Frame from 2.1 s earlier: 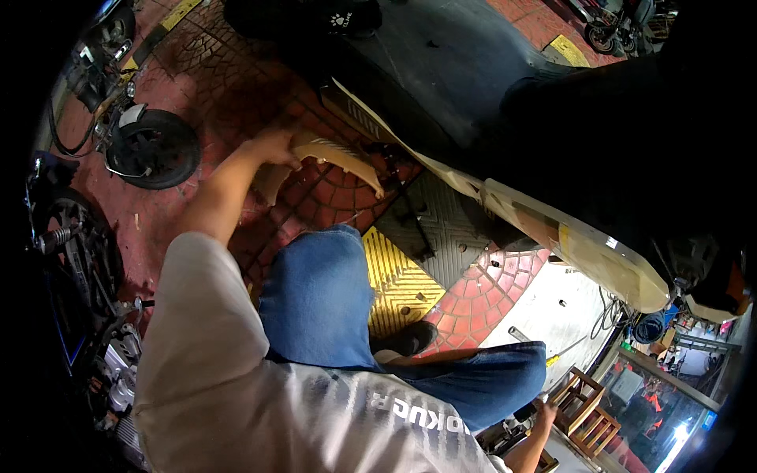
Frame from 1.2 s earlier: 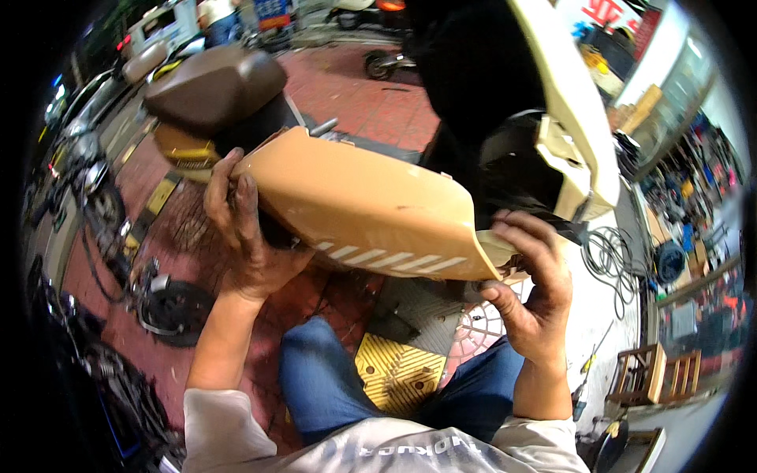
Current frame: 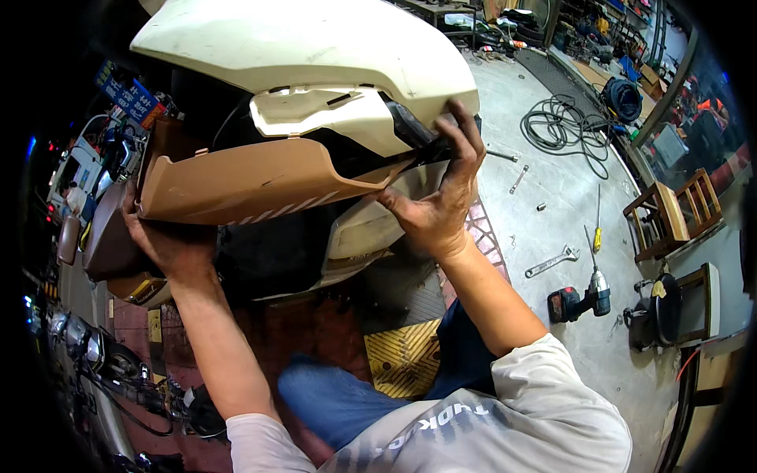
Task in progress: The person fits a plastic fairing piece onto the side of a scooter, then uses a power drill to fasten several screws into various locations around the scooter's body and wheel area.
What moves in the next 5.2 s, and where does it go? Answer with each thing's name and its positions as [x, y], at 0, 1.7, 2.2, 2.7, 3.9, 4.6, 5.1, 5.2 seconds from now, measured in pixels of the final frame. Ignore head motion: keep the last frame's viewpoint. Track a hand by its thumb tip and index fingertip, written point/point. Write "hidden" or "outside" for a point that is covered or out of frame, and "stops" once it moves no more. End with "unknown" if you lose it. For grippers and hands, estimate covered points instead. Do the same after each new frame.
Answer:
tan plastic fairing panel with white stripes: [254, 183] [263, 166] [290, 161] [300, 143] [293, 137] [357, 123] [294, 148] [300, 145]
left hand: [131, 195]/[158, 159] [139, 229]/[159, 177] [131, 246]/[150, 187] [146, 201]/[162, 167] [151, 159]/[188, 133] [281, 161]/[194, 146] [253, 186]/[199, 161] [261, 183]/[210, 148]
right hand: [372, 189]/[443, 117] [406, 164]/[474, 101] [403, 165]/[473, 98] [419, 167]/[477, 107] [404, 166]/[468, 67] [414, 164]/[463, 67] [399, 154]/[440, 60] [405, 157]/[451, 61]

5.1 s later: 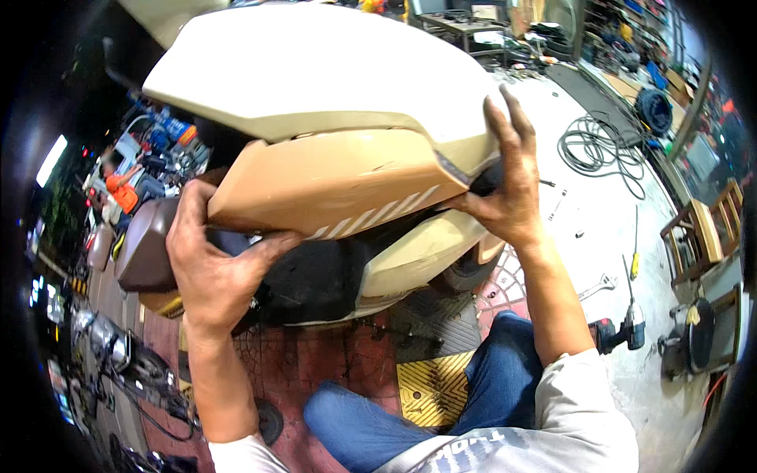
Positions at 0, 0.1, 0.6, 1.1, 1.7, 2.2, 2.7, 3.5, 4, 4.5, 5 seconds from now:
tan plastic fairing panel with white stripes: [337, 183] [362, 177] [342, 172] [383, 178] [324, 191] [274, 188] [284, 165] [241, 179] stops
left hand: [293, 233]/[236, 205] [301, 232]/[247, 193] [273, 234]/[224, 193] [287, 227]/[246, 154] [258, 191]/[282, 152] [292, 190]/[293, 160] [347, 227]/[308, 195] [347, 225]/[268, 190] [199, 310]/[196, 297] [348, 377]/[341, 373] [320, 349]/[313, 340]
right hand: [444, 199]/[488, 101] [451, 202]/[500, 104] [316, 376]/[188, 282] [237, 345]/[141, 264] outside outside outside [477, 40]/[490, 16] [632, 190]/[642, 161] [631, 361]/[629, 358] [621, 345]/[619, 342]

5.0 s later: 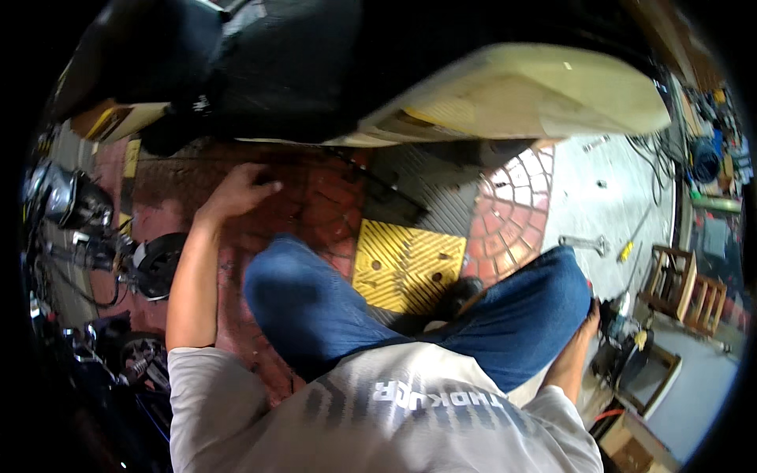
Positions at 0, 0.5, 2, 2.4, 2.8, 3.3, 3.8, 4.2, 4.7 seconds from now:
left hand: [276, 184]/[268, 169] [274, 57]/[266, 49] unknown

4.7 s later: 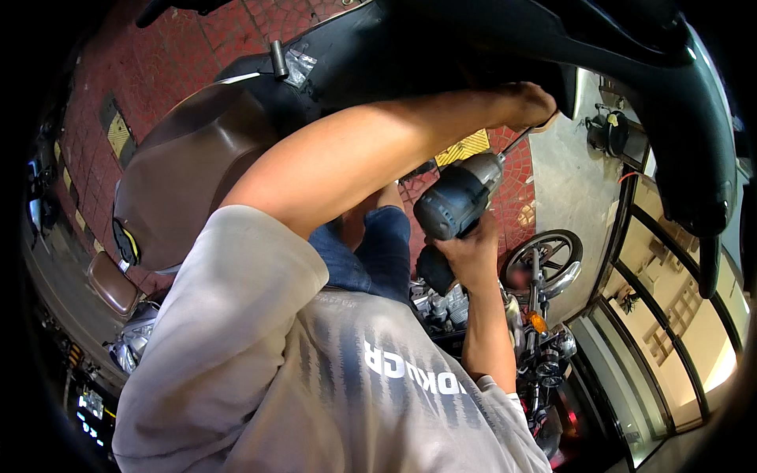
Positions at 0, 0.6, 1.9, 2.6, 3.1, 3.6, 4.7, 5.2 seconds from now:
blue and silver cordless drill: [455, 203] [446, 161] [443, 115] [448, 110] [450, 110] [453, 105] [452, 108] [484, 99]
left hand: [538, 113]/[533, 119] [550, 126]/[534, 131] [416, 185]/[418, 116] [425, 160]/[422, 118] [421, 158]/[422, 117] [419, 154]/[418, 118] [417, 156]/[418, 120] [443, 128]/[452, 90]
right hand: [427, 227]/[446, 204] [417, 178]/[427, 164] [435, 98]/[454, 83] [452, 96]/[466, 81] [446, 96]/[460, 82] [489, 131]/[474, 96] [445, 109]/[461, 90] [465, 99]/[473, 82]

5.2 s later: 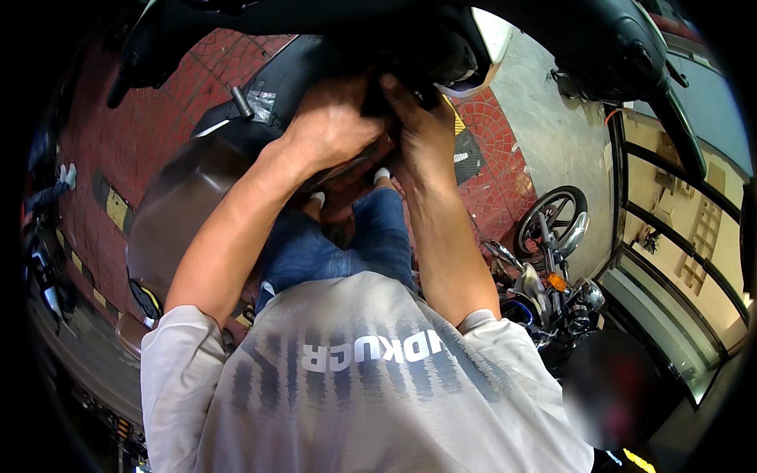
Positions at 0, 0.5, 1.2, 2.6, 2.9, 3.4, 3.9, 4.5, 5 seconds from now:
blue and silver cordless drill: [408, 77] [388, 77] [410, 72] [423, 77] [415, 93] [429, 97] [390, 76] [404, 74] [406, 73]
left hand: [380, 115]/[380, 79] [391, 109]/[372, 104] [392, 96]/[380, 80] [402, 103]/[397, 87] [397, 109]/[393, 86] [399, 109]/[410, 94] [387, 109]/[386, 85] [387, 103]/[388, 79] [386, 103]/[387, 75]
right hand: [384, 82]/[395, 66] [459, 104]/[463, 93] [506, 89]/[509, 74] [492, 93]/[498, 72] [504, 73]/[487, 73] [502, 71]/[477, 80] [498, 73]/[497, 89] [505, 87]/[497, 72] [501, 81]/[491, 70]

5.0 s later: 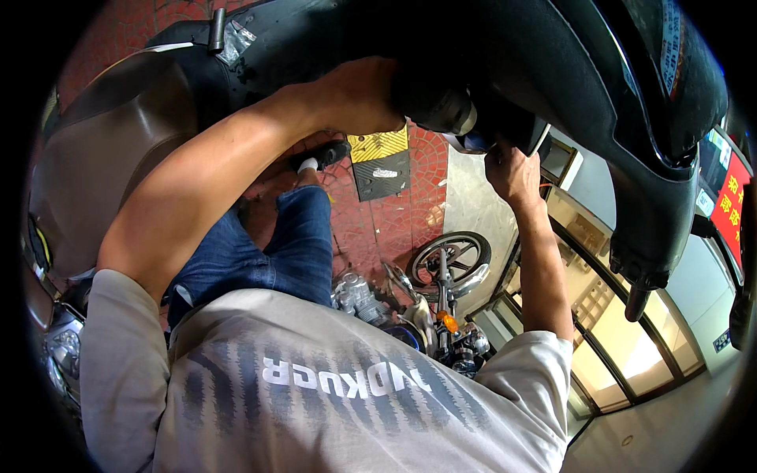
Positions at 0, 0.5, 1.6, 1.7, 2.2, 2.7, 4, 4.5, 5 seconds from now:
blue and silver cordless drill: [429, 103] [437, 108] [449, 113] [449, 115] [446, 123] [368, 153] [249, 177] [263, 179] [318, 214]
left hand: [391, 123]/[406, 92] [400, 130]/[407, 96] [412, 126]/[408, 113] [410, 127]/[406, 111] [414, 138]/[406, 122] [362, 176]/[368, 142] [245, 207]/[247, 171] [252, 213]/[249, 161] [302, 235]/[317, 212]
right hand: [496, 149]/[493, 134] [500, 157]/[507, 148] [483, 136]/[476, 130] [481, 136]/[475, 132] [485, 136]/[481, 142] [492, 158]/[465, 142] [491, 142]/[476, 152] [486, 163]/[459, 137] [403, 192]/[394, 189]

